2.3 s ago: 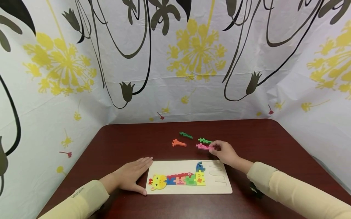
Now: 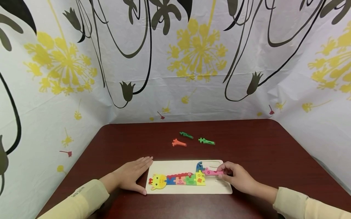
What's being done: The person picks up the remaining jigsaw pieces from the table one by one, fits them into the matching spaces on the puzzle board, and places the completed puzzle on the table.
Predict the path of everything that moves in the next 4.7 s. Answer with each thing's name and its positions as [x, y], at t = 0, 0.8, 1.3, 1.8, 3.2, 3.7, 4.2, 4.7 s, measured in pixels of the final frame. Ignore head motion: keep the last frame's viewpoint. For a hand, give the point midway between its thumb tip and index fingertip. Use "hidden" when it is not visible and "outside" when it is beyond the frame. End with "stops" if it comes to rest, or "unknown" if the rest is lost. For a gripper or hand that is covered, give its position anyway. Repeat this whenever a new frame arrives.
pink jigsaw piece: [213, 173] [214, 179] [214, 180] [214, 181] stops
right hand: [221, 174] [222, 181] [222, 182] [222, 183] [222, 185] [221, 185] [221, 180] [222, 170]

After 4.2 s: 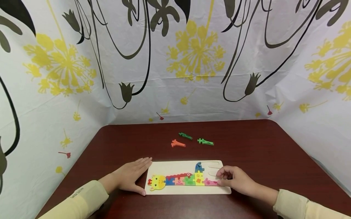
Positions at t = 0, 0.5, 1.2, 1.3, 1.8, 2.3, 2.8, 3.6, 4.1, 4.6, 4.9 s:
right hand: [220, 180] [221, 170] [220, 153] [220, 151] [221, 144] [219, 141] [216, 141] [213, 142] stops

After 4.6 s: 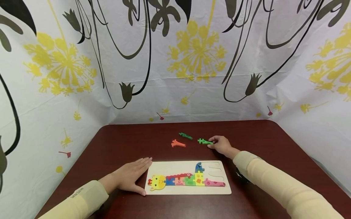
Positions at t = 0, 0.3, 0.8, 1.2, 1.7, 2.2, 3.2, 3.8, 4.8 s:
light green jigsaw piece: [206, 142] [206, 143] [206, 142] [206, 142] [207, 140] [207, 138] [208, 142] [208, 146] [209, 157]
right hand: [212, 144] [212, 144] [212, 144] [213, 144] [213, 141] [213, 140] [215, 144] [215, 149] [217, 159]

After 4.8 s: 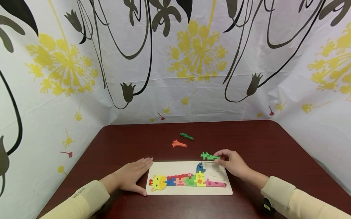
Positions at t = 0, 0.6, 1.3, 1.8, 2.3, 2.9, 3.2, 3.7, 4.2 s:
light green jigsaw piece: [210, 157] [212, 163] [212, 169] [212, 172] [213, 175] stops
right hand: [218, 159] [219, 166] [219, 171] [220, 174] [220, 176] stops

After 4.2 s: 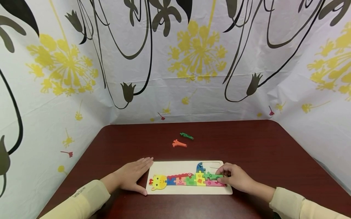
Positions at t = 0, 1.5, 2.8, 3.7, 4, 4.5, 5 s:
right hand: [219, 178] [220, 179] [216, 158] [202, 143] [197, 141] [190, 141] [186, 142]

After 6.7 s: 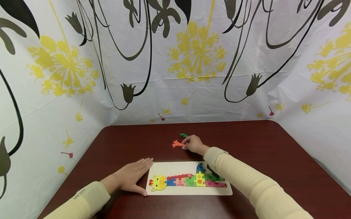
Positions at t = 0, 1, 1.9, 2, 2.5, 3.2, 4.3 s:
orange jigsaw piece: [179, 144] [181, 143] [188, 145] [189, 145] [195, 148] [202, 152] [210, 160]
right hand: [185, 146] [188, 144] [195, 145] [196, 146] [202, 149] [210, 153] [217, 162]

